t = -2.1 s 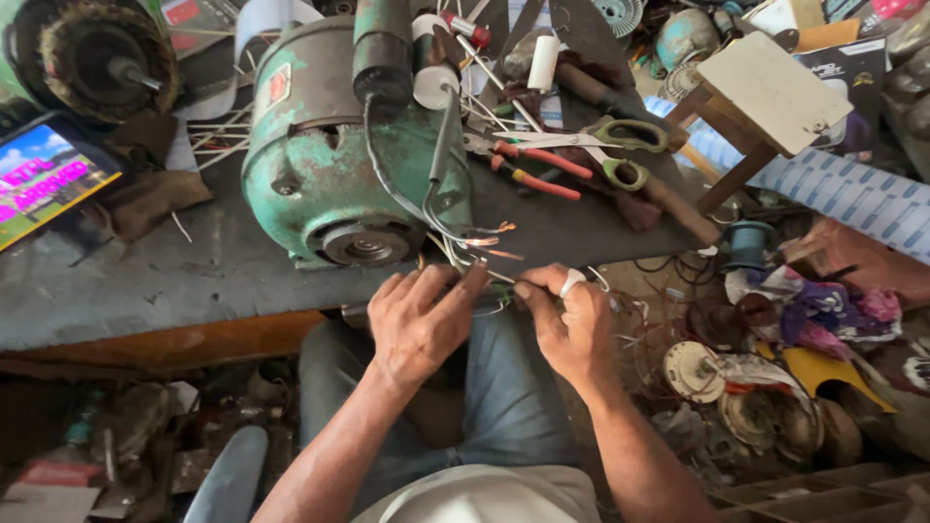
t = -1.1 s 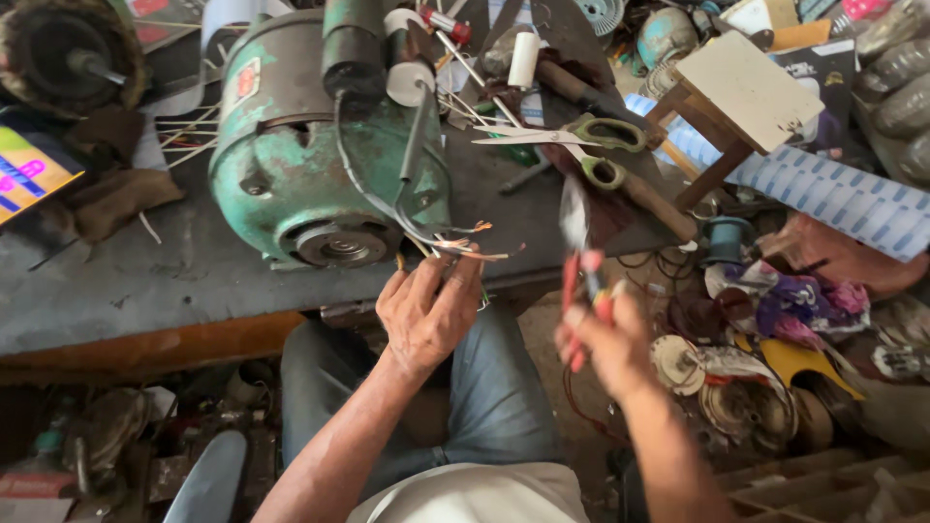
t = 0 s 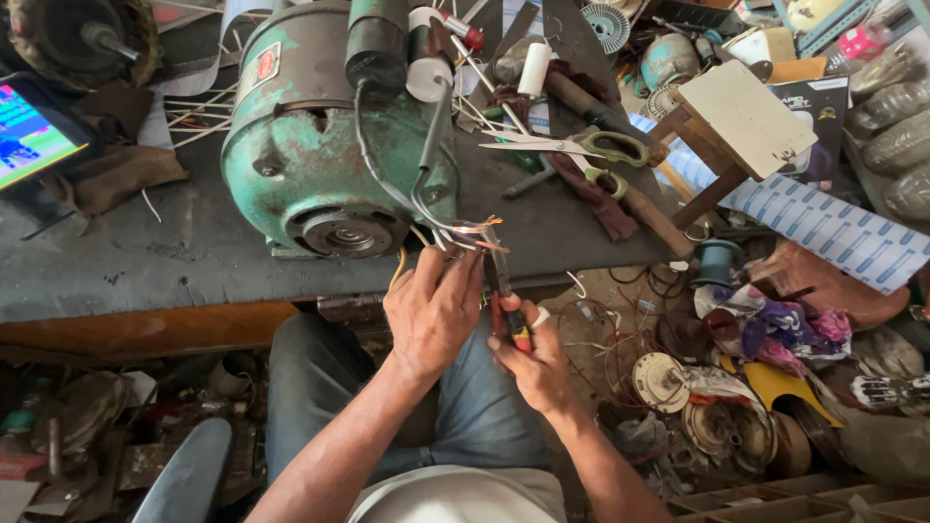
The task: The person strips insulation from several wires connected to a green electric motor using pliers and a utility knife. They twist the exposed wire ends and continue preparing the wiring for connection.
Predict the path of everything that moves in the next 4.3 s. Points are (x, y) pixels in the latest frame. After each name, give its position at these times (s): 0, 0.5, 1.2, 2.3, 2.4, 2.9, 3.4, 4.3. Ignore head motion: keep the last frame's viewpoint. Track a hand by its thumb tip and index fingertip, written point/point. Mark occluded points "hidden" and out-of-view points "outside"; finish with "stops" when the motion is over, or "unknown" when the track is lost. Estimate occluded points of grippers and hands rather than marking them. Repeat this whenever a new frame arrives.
red-handled pliers: (504, 298) (502, 298) (496, 296) (495, 301) (493, 309) (522, 206) (514, 218) (514, 218)
left hand: (475, 262)/(474, 244) (469, 265)/(469, 249) (454, 276)/(466, 248) (452, 278)/(463, 246) (454, 281)/(463, 244) (443, 265)/(456, 246) (447, 273)/(461, 250) (448, 277)/(464, 262)
right hand: (492, 343)/(501, 303) (496, 341)/(499, 302) (492, 353)/(497, 306) (483, 360)/(494, 308) (484, 366)/(496, 314) (525, 239)/(543, 201) (476, 275)/(480, 263) (480, 281)/(478, 275)

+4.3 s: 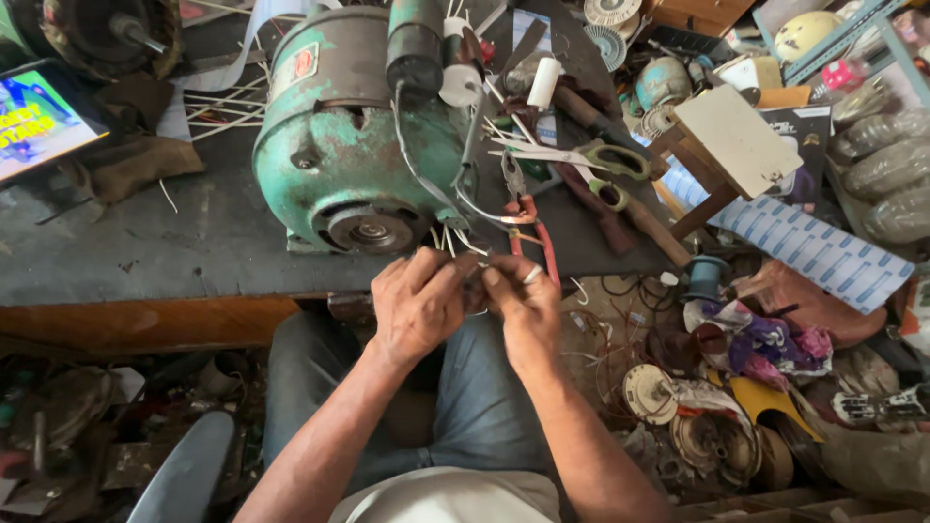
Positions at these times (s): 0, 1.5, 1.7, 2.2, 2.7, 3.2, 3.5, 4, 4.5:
red-handled pliers: (525, 214) (500, 331) (478, 399) (499, 161) stops
green-handled scissors: (575, 158) (575, 158) (575, 158) (575, 158) (570, 152) (599, 157) (641, 259) (530, 325) (529, 309)
bunch of thin motor lead wires: (453, 241) (453, 236) (456, 239) (438, 258) (444, 249) (455, 245) (454, 245) (455, 242) (449, 239)
left hand: (458, 269)/(475, 254) (451, 269)/(474, 242) (455, 268)/(474, 245) (429, 312)/(454, 291) (455, 276)/(436, 256) (456, 261)/(463, 251) (455, 264)/(464, 253) (461, 270)/(469, 258) (456, 270)/(461, 258)
right hand: (487, 275)/(484, 269) (496, 383)/(499, 350) (481, 441)/(480, 390) (597, 204)/(604, 179) (614, 177)/(616, 137) (624, 189)/(631, 154) (638, 312)/(666, 290) (537, 371)/(567, 349) (547, 356)/(564, 334)

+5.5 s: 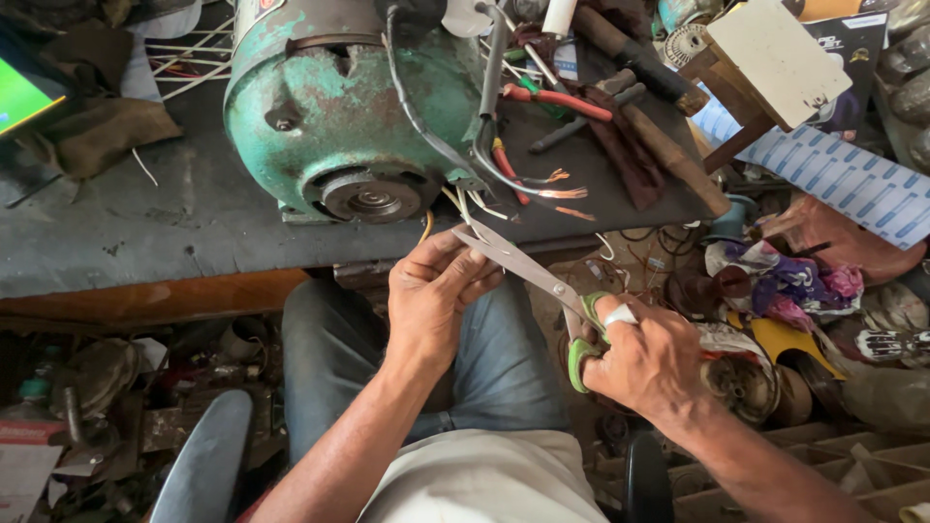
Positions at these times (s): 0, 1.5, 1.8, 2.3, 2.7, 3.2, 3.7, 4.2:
green-handled scissors: (561, 292) (575, 316) (568, 344) (570, 362) (568, 274) (534, 257) (524, 371) (505, 328)
bunch of thin motor lead wires: (468, 211) (476, 220) (473, 229) (472, 228) (467, 222) (467, 222) (479, 228) (468, 222)
left hand: (474, 249)/(480, 229) (482, 255)/(469, 228) (473, 270)/(435, 237) (470, 255)/(433, 247) (465, 264)/(444, 266) (462, 262)/(439, 278) (454, 269)/(419, 282) (452, 266)/(400, 273)
right hand: (581, 323)/(597, 315) (540, 362)/(562, 342) (558, 387)/(574, 352) (552, 393)/(569, 366) (493, 282)/(510, 255) (480, 270)/(505, 243) (535, 391)/(558, 348) (513, 357)/(529, 330)

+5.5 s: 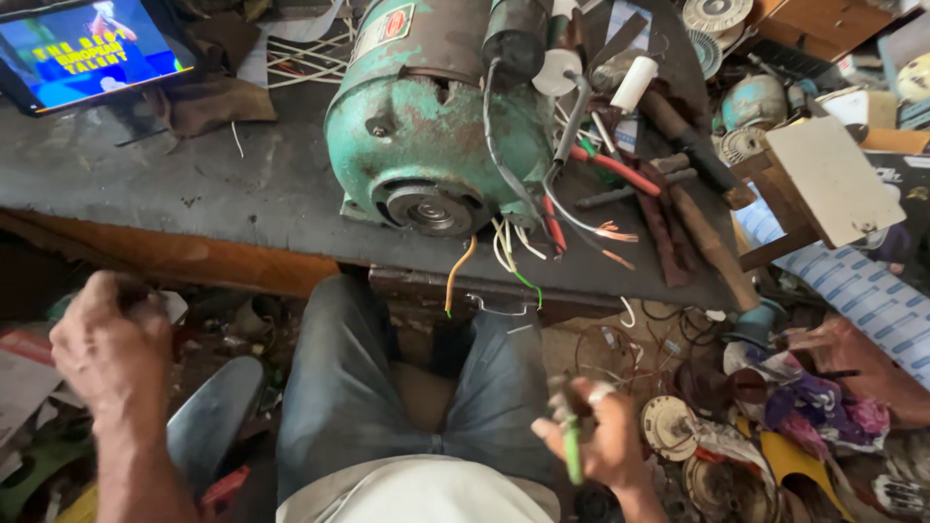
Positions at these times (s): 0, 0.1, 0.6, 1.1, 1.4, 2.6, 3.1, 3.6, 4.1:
green-handled scissors: (568, 421) (600, 369) (701, 272) (664, 177) (642, 147) hidden hidden hidden hidden
bunch of thin motor lead wires: (507, 250) (507, 250) (499, 246) (484, 271) (462, 305) hidden hidden hidden hidden
left hand: (135, 302)/(137, 291) (155, 296)/(159, 288) (479, 288)/(530, 252) (505, 328)/(531, 289) (504, 321)/(512, 313) (464, 339)/(471, 330) (453, 337)/(457, 327) unknown
right hand: (542, 427)/(556, 396) (560, 402)/(580, 383) (685, 324)/(721, 292) (634, 246)/(665, 218) (607, 243)/(634, 192) (641, 107)/(646, 81) (525, 21)/(518, 8) (518, 34)/(520, 28) (508, 35)/(508, 21)

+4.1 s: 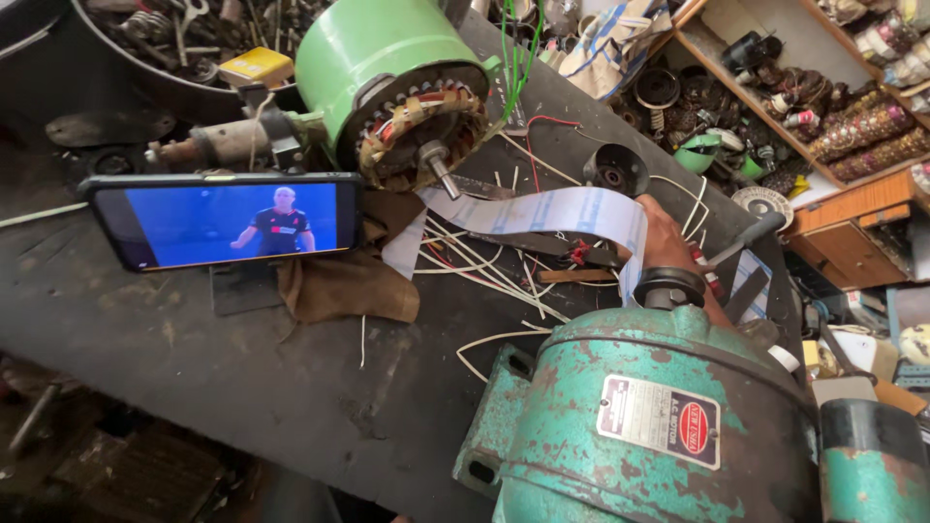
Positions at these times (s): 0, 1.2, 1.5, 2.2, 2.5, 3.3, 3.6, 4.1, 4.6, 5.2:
right hand: (617, 226)/(621, 210) outside outside outside outside outside outside outside outside outside

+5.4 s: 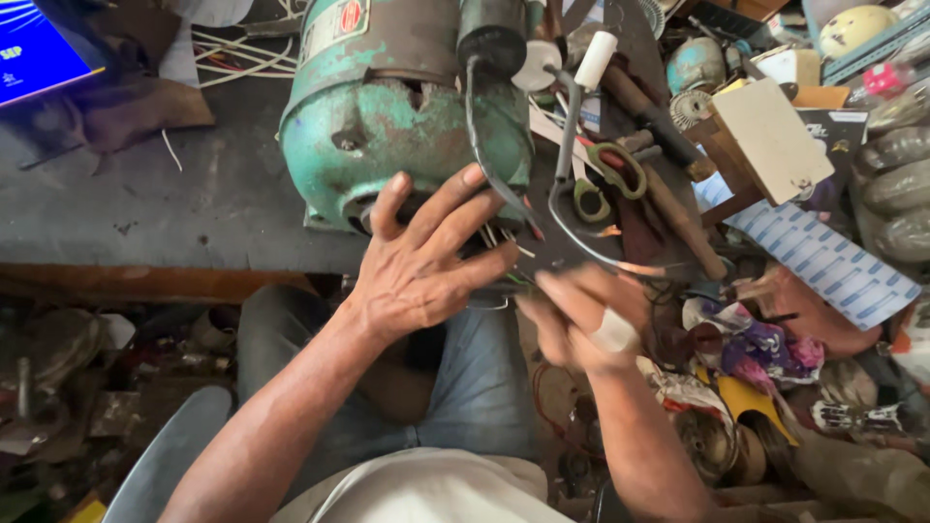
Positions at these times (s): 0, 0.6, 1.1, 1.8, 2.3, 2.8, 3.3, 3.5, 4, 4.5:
yellow-handled blade knife: (567, 295) (609, 358) (529, 377) (526, 368) (533, 360) (532, 311) (549, 314) (515, 291) (631, 283) (646, 279)
bunch of thin motor lead wires: (500, 244) (507, 250) (512, 265) (513, 260) (515, 255) (515, 258) (510, 256) stops
left hand: (474, 266)/(513, 255) (474, 273)/(512, 255) (501, 258)/(510, 248) (496, 261)/(509, 248) (497, 261)/(506, 248) (494, 256)/(508, 246) (486, 259)/(506, 251) (474, 260)/(504, 251) stops
right hand: (538, 292)/(563, 283) (563, 319)/(586, 301) (543, 313)/(532, 289) (532, 310)/(533, 276) (536, 320)/(551, 281) (530, 321)/(554, 276) (527, 314)/(546, 283) (515, 306)/(526, 286) (530, 313)/(532, 303) (528, 318)/(534, 305)

